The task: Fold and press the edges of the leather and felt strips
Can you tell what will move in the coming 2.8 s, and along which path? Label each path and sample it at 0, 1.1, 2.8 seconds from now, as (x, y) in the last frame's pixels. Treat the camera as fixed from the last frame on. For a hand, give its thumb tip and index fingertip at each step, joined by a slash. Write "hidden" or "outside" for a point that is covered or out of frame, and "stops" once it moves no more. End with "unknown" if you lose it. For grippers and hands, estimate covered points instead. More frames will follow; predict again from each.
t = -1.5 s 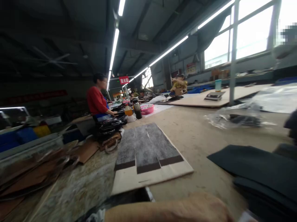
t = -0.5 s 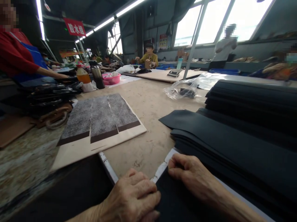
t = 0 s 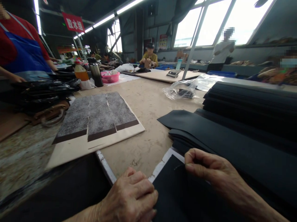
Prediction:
black leather piece with white edging: (181, 197) (178, 197) (193, 200)
left hand: (155, 206)/(158, 197) (153, 203)/(159, 194) (148, 206)/(160, 200)
right hand: (184, 165)/(190, 170) (169, 168)/(168, 171) (191, 207)/(169, 191)

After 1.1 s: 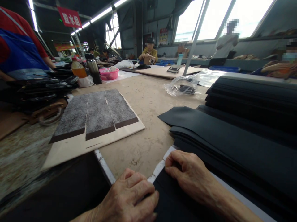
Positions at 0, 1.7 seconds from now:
black leather piece with white edging: (181, 199) (198, 203)
left hand: (154, 206)/(160, 196) (149, 209)/(161, 202)
right hand: (171, 167)/(170, 171) (196, 212)/(171, 192)

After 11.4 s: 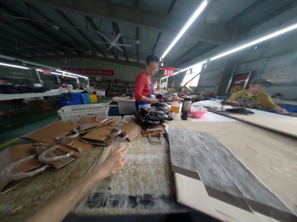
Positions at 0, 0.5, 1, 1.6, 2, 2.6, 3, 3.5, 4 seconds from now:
left hand: (129, 158)/(129, 151) (143, 185)/(147, 168) (169, 205)/(176, 187) (178, 206)/(183, 190) (179, 219)/(179, 199) (171, 187)/(174, 178) (172, 168)/(175, 168) (174, 167)/(176, 168) (175, 166)/(177, 166)

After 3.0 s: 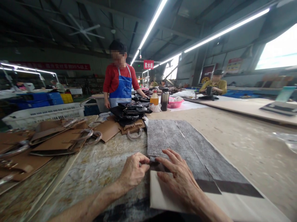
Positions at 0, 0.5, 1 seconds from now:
right hand: (165, 173)/(156, 159) (161, 173)/(156, 157) (156, 165)/(154, 168)

